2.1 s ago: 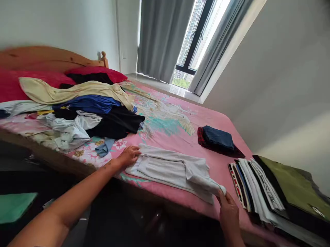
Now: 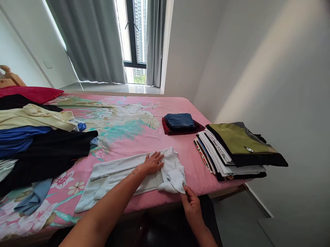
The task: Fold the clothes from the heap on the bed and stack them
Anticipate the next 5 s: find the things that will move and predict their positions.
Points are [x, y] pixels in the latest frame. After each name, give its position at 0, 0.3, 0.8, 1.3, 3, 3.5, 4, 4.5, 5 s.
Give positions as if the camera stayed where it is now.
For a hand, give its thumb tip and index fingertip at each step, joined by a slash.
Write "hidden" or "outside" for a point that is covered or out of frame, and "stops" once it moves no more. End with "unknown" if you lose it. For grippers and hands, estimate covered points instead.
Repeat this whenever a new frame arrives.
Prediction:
left hand: [161, 164]/[164, 156] [166, 166]/[170, 158] [171, 188]/[176, 187] [171, 186]/[178, 181] [171, 213]/[169, 216] outside outside [165, 218]/[163, 215] outside
right hand: [180, 192]/[177, 187] [182, 197]/[179, 192] [184, 193]/[179, 187] [183, 195]/[178, 189] [166, 174]/[162, 165] [175, 155]/[173, 151] [155, 172]/[154, 162] [156, 171]/[155, 162] [157, 169]/[156, 161]

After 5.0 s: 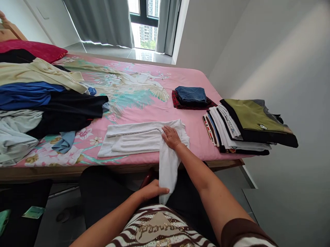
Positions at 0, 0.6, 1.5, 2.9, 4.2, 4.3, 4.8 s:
left hand: [170, 191]/[171, 189] [155, 150]/[163, 152] [125, 130]/[127, 127] [112, 143]/[111, 144] [119, 138]/[115, 140] [117, 138]/[112, 135] [116, 140]/[119, 135]
right hand: [163, 134]/[162, 128] [173, 117]/[171, 114] [171, 135]/[170, 132] [167, 148]/[166, 145] [171, 147]/[170, 140] [172, 145]/[172, 140] [173, 127]/[173, 125]

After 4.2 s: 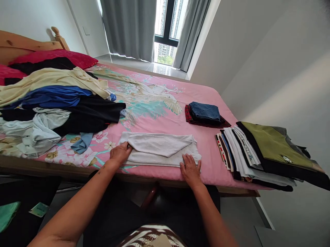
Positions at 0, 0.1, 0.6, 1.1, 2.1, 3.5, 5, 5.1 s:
light grey long-sleeve shirt: [159, 150] [159, 149] [159, 150] [159, 150] [162, 152] [163, 152] [185, 145] [184, 147]
left hand: [133, 145]/[129, 146] [132, 146]/[127, 141] [129, 147]/[133, 141] [130, 148]/[133, 142] [110, 153]/[114, 147] unknown
right hand: [183, 162]/[182, 155] [184, 161]/[184, 155] [187, 142]/[186, 140] [187, 142]/[186, 144] [131, 144]/[129, 139] [132, 146]/[130, 140] unknown

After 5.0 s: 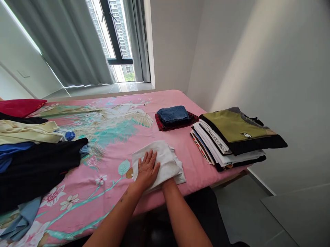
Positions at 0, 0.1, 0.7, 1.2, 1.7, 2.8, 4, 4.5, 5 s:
light grey long-sleeve shirt: [160, 163] [159, 165] [157, 167] [154, 171] [153, 172] [150, 161] [151, 178] stops
left hand: [157, 164]/[156, 154] [161, 166]/[159, 157] [165, 170]/[161, 158] [153, 166]/[149, 157] [139, 173]/[135, 166] [154, 183]/[161, 179] [128, 164]/[129, 168] [127, 159]/[127, 163] [127, 157]/[129, 162]

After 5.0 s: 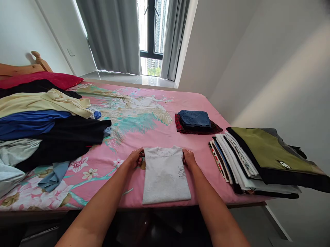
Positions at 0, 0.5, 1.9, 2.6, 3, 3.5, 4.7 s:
left hand: [146, 147]/[146, 153] [147, 149]/[145, 154] [150, 160]/[145, 165] [146, 169]/[144, 175] [150, 190]/[145, 194] [144, 194]/[144, 187] [165, 220]/[166, 219]

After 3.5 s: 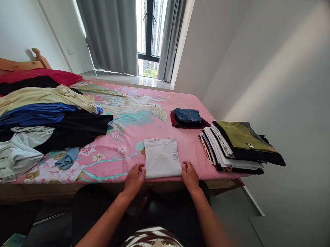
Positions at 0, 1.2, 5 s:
light grey long-sleeve shirt: [162, 158] [162, 156] [247, 132]
left hand: [145, 168]/[145, 165] [163, 185]/[163, 186] [159, 156]/[158, 147]
right hand: [184, 165]/[182, 162] [179, 177]/[174, 169] unknown

